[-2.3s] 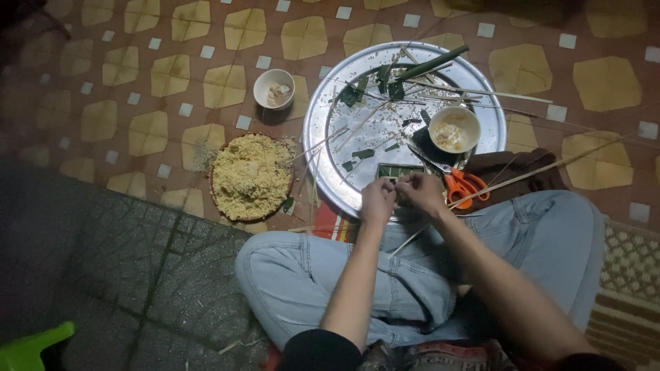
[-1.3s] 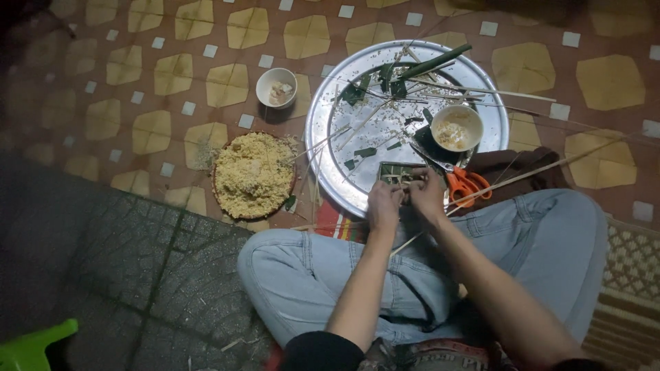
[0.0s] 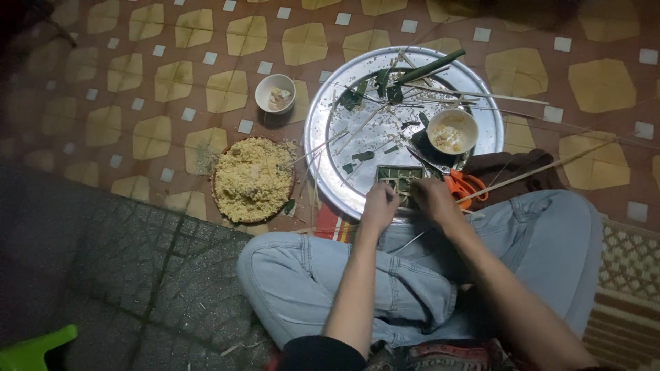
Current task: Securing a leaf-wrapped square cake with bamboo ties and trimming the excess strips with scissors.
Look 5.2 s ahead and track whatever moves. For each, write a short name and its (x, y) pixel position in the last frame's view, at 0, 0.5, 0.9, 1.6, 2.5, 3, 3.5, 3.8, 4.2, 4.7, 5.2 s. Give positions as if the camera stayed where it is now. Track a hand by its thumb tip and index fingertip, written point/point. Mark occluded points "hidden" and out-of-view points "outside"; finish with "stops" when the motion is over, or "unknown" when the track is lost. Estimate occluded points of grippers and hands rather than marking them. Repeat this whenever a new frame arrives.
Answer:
right hand: (415, 197)/(411, 191) (415, 195)/(407, 189) (400, 189)/(400, 186) (402, 182)/(403, 177) (396, 193)/(400, 178) (396, 188)/(403, 179) (406, 183)/(405, 182) (402, 186)/(403, 181) (404, 189)/(406, 180) (407, 182)/(407, 178) (408, 187)/(401, 186)

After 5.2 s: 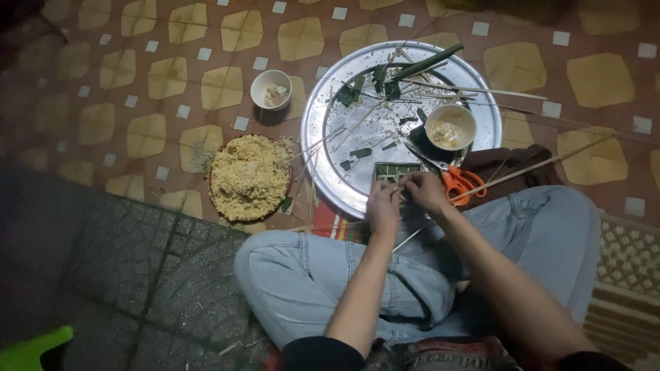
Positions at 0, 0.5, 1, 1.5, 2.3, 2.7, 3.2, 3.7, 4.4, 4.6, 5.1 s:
left hand: (401, 192)/(400, 190) (402, 191)/(400, 190) (402, 192)/(401, 191) (399, 192)/(398, 192) (398, 191)/(395, 194) (394, 196)/(394, 198) (397, 192)/(393, 188) (396, 191)/(394, 191) (396, 194)/(390, 194) (388, 194)/(386, 180) (391, 194)/(390, 185)
right hand: (407, 185)/(400, 184) (407, 188)/(402, 178) (404, 189)/(400, 180) (406, 185)/(401, 178) (406, 190)/(403, 181) (406, 198)/(402, 184) (406, 192)/(399, 185) (404, 188)/(399, 185) (408, 200)/(405, 191) stops

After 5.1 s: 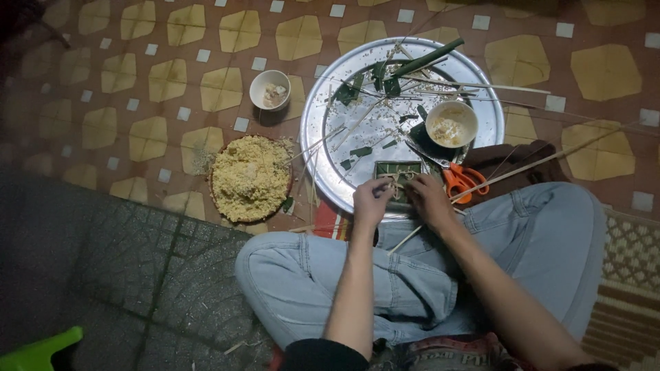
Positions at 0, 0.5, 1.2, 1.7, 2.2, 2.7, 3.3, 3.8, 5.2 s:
orange-handled scissors: (454, 172) (454, 172) (454, 172) (448, 173) (448, 172) (467, 168) (582, 150) (448, 242) (413, 228)
long bamboo strips: (523, 168) (523, 168) (523, 168) (523, 168) (523, 168) (538, 176) (531, 192) (536, 170) (536, 170)
right hand: (411, 195)/(406, 188) (408, 193)/(409, 187) (412, 194)/(411, 183) (470, 184)/(472, 175) (451, 190)/(465, 179) (479, 185)/(484, 166) (551, 174)/(578, 135) (454, 252)/(446, 261) (412, 236)/(408, 230)

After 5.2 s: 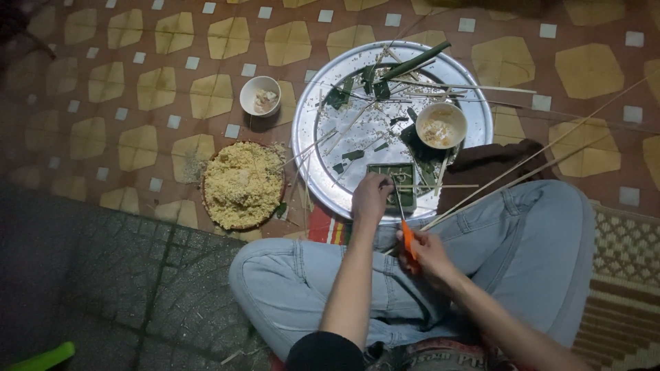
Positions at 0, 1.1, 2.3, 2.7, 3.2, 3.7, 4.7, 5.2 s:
orange-handled scissors: (405, 231) (400, 222) (401, 227) (400, 226) (400, 222) (400, 218) (467, 184) (423, 182)
left hand: (391, 188)/(391, 186) (394, 189)/(392, 189) (395, 185)/(394, 185) (395, 189)/(392, 187) (393, 191)/(392, 187) (393, 190)/(391, 187) (394, 190)/(385, 173) (385, 185)/(383, 184)
right hand: (405, 239)/(400, 233) (398, 230)/(395, 228) (394, 242)/(398, 229) (388, 240)/(396, 226) (391, 235)/(402, 221) (392, 232)/(404, 216) (475, 212)/(477, 180) (425, 201)/(425, 178)

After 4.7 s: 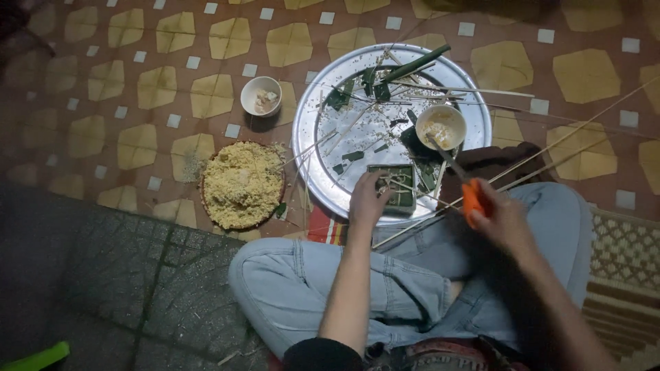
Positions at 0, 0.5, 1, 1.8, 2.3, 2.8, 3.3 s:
orange-handled scissors: (466, 185) (422, 183) (418, 186) (428, 169) (428, 165) (423, 164) (433, 170)
left hand: (394, 191)/(385, 174) (385, 186)/(383, 185) (382, 186)/(383, 187) (417, 206)/(381, 179) (410, 209)/(389, 176) (411, 209)/(390, 174) (410, 206)/(368, 166)
right hand: (474, 213)/(476, 182) (425, 202)/(424, 179) (427, 208)/(424, 181) (441, 160)/(425, 167) (435, 182)/(436, 158) (434, 190)/(436, 169) (456, 222)/(450, 212)

